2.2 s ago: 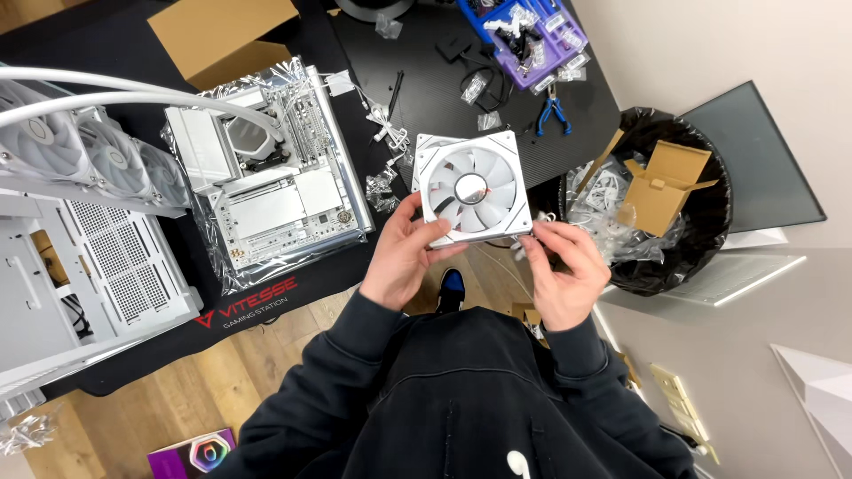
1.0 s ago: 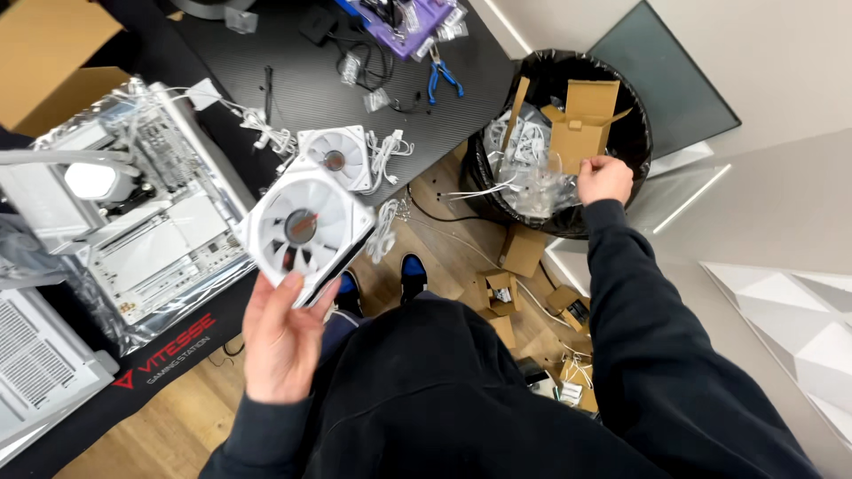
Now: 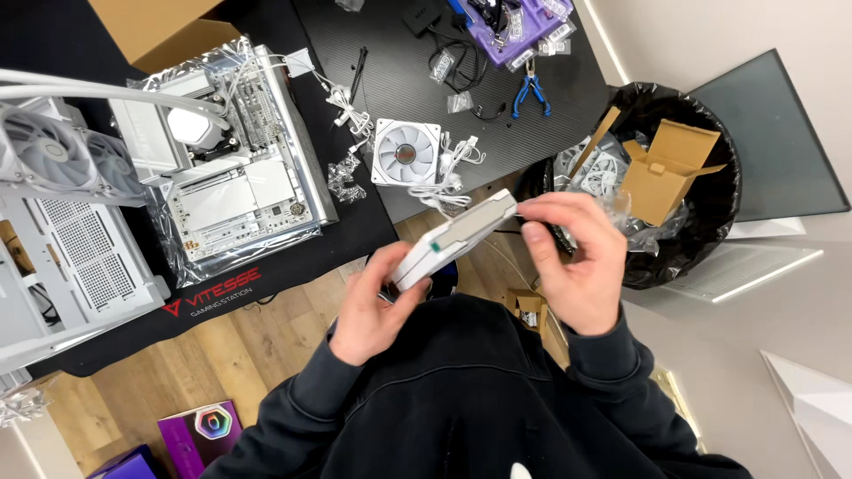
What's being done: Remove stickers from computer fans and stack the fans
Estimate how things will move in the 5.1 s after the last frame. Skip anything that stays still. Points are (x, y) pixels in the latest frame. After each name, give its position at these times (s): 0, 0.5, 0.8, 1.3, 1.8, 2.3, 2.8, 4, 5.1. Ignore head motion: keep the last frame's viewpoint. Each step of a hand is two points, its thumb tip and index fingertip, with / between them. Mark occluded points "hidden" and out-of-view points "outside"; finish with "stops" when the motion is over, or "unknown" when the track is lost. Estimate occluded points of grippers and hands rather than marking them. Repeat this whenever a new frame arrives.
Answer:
white computer fan: (454, 238) (429, 243) (422, 251) (425, 257) (438, 254) (436, 243) (424, 250) (405, 271) (395, 256)
left hand: (428, 282)/(415, 247) (404, 281)/(406, 260) (397, 292)/(401, 269) (398, 295)/(399, 272) (413, 297)/(393, 248) (421, 285)/(404, 250) (415, 271)/(397, 275) (392, 285)/(387, 268) (383, 271)/(378, 252)
right hand: (528, 221)/(520, 211) (452, 264)/(452, 274) (449, 263)/(449, 278) (448, 276)/(448, 282) (469, 268)/(493, 233) (451, 253)/(455, 250) (443, 260)/(442, 269) (630, 228)/(648, 223) (654, 211)/(656, 212)

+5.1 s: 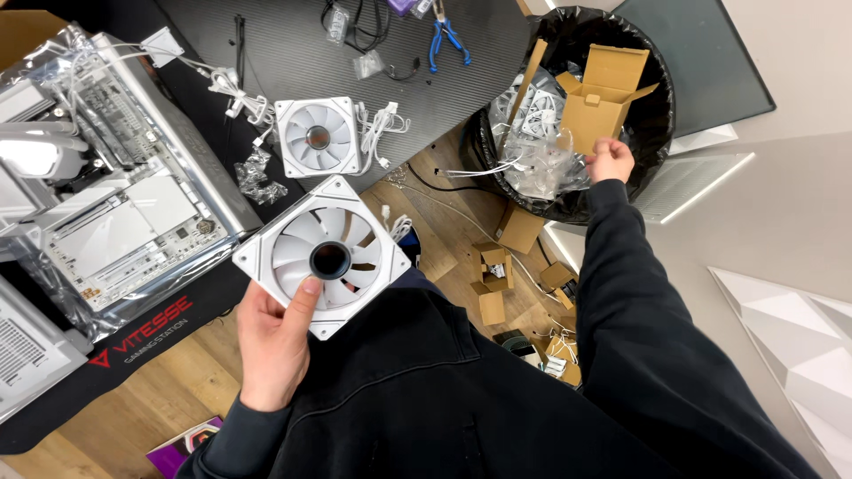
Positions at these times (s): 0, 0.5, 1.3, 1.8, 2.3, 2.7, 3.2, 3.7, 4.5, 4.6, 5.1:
white computer fan: (325, 258) (312, 242) (317, 254) (406, 289) (402, 304) (411, 296) (406, 315) (406, 308) (389, 314) (388, 313) (409, 300)
left hand: (313, 279)/(305, 258) (299, 259)/(291, 236) (323, 296)/(299, 272) (367, 318)/(318, 281) (379, 344)/(297, 255) (376, 344)/(307, 263) (377, 360)/(305, 277) (374, 348)/(308, 274) (376, 339)/(366, 326) (375, 333)/(371, 325) (337, 270)/(338, 273)
right hand: (597, 141)/(599, 142) (430, 234)/(427, 229) (376, 321)/(394, 215) (499, 256)/(400, 229) (489, 282)/(395, 260) (482, 299)/(420, 241) (497, 332)/(418, 249) (483, 318)/(415, 264) (430, 392)/(378, 273) (415, 401)/(368, 275) (427, 344)/(386, 269)

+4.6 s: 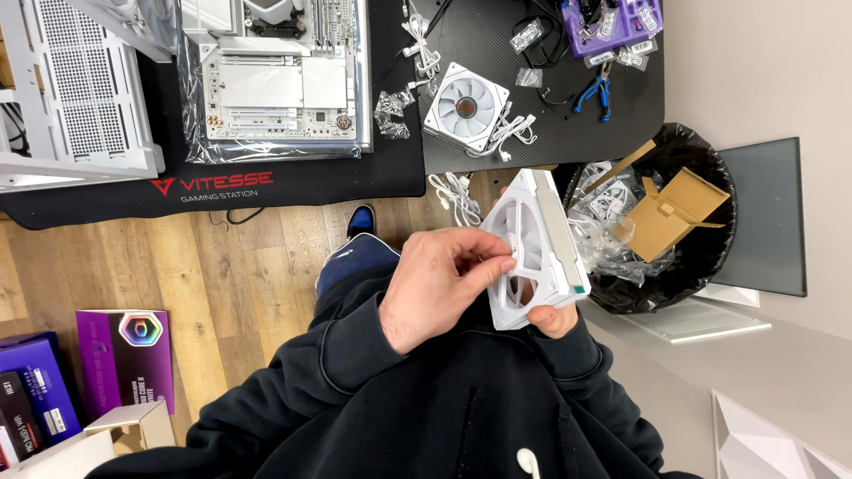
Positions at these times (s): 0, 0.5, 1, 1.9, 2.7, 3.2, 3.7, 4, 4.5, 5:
white computer fan: (532, 250) (543, 254) (646, 335) outside (659, 273) (437, 231) (343, 317) (265, 384) (170, 459) (184, 437)
left hand: (509, 262)/(505, 255) (467, 209)/(463, 213) (493, 196)/(490, 195) (671, 214)/(666, 209) (517, 240)/(527, 224) (340, 299)/(338, 285) (187, 340)/(187, 334) (122, 384)/(125, 377) outside outside/(148, 424)
right hand: (524, 329)/(528, 214) (542, 294)/(533, 222) (644, 303)/(632, 224) (702, 461)/(684, 376) (744, 285)/(628, 213) (504, 200)/(417, 188) (392, 294)/(317, 273) outside/(302, 309) outside/(245, 355) (202, 457)/(206, 371)

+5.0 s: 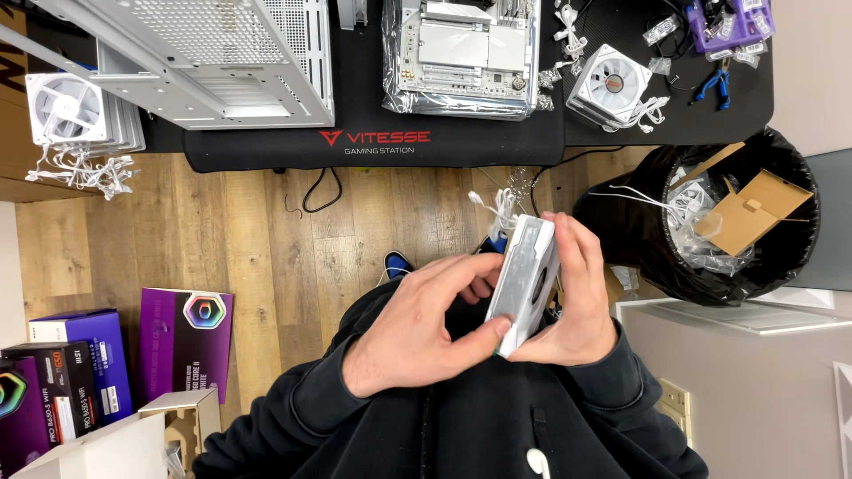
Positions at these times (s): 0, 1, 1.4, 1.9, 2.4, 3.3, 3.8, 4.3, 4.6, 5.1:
white computer fan: (526, 285) (490, 301) (493, 301) (488, 301) (485, 300) (485, 303) (482, 302) (479, 301) (477, 300) (473, 295)
left hand: (503, 323)/(505, 266) (482, 275)/(498, 248) (491, 279)/(502, 248) (485, 278)/(495, 246) (480, 279)/(489, 252) (486, 283)/(487, 256) (483, 280)/(483, 257) (476, 276)/(477, 255) (478, 280)/(481, 258) (475, 266)/(479, 249)
right hand: (491, 329)/(561, 221) (456, 338)/(514, 260) (455, 332)/(518, 259) (455, 333)/(513, 261) (452, 333)/(512, 258) (450, 333)/(514, 261) (449, 333)/(510, 259) (449, 331)/(506, 256) (445, 331)/(507, 255) (445, 325)/(505, 248)

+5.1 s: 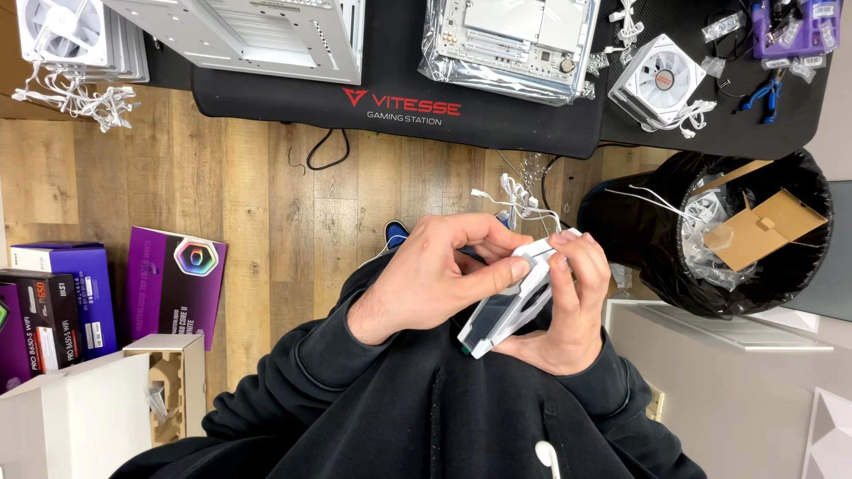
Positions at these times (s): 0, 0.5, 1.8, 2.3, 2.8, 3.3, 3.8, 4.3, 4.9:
white computer fan: (513, 298) (511, 290) (495, 252) (494, 244) (492, 238) (485, 241) (482, 250) (480, 246) (475, 250)
left hand: (527, 272)/(529, 251) (520, 265)/(518, 244) (492, 219)/(501, 205) (499, 215)/(500, 199) (474, 193)/(484, 178) (478, 201)/(480, 201) (480, 196)/(468, 197) (468, 208)/(470, 207) (465, 208)/(452, 213)
right hand: (468, 319)/(557, 254) (466, 319)/(553, 247) (455, 291)/(530, 206) (456, 287)/(531, 197) (459, 278)/(529, 191) (455, 284)/(517, 188) (453, 286)/(508, 193) (450, 281)/(503, 191) (446, 287)/(499, 196)

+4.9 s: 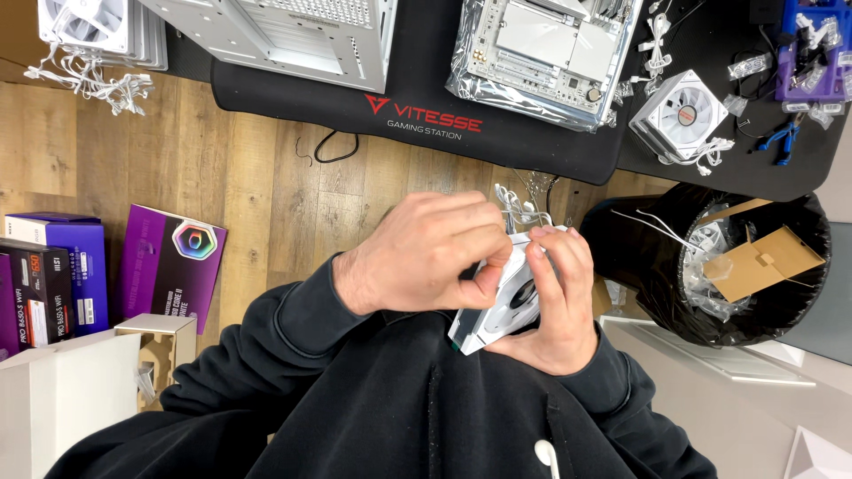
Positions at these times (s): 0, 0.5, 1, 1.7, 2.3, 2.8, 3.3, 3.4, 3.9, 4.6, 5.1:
white computer fan: (501, 297) (502, 296) (502, 299) (530, 282) (743, 307) (743, 452) outside (729, 476) outside (593, 177) (539, 130)
left hand: (497, 258)/(484, 263) (498, 262)/(504, 266) (490, 280)/(498, 288) (457, 282)/(455, 281) (523, 250)/(520, 247) (665, 275)/(663, 274) (775, 246)/(783, 244) (810, 240)/(827, 232) (677, 279)/(686, 274) (557, 235)/(561, 190) (494, 168)/(505, 158)
right hand: (463, 322)/(530, 246) (465, 320)/(534, 243) (466, 321)/(533, 247) (486, 319)/(573, 229) (670, 325)/(810, 291) (706, 442)/(775, 457) (688, 466)/outside (700, 462)/outside outside (731, 209)/(622, 168) (542, 261)/(558, 177)

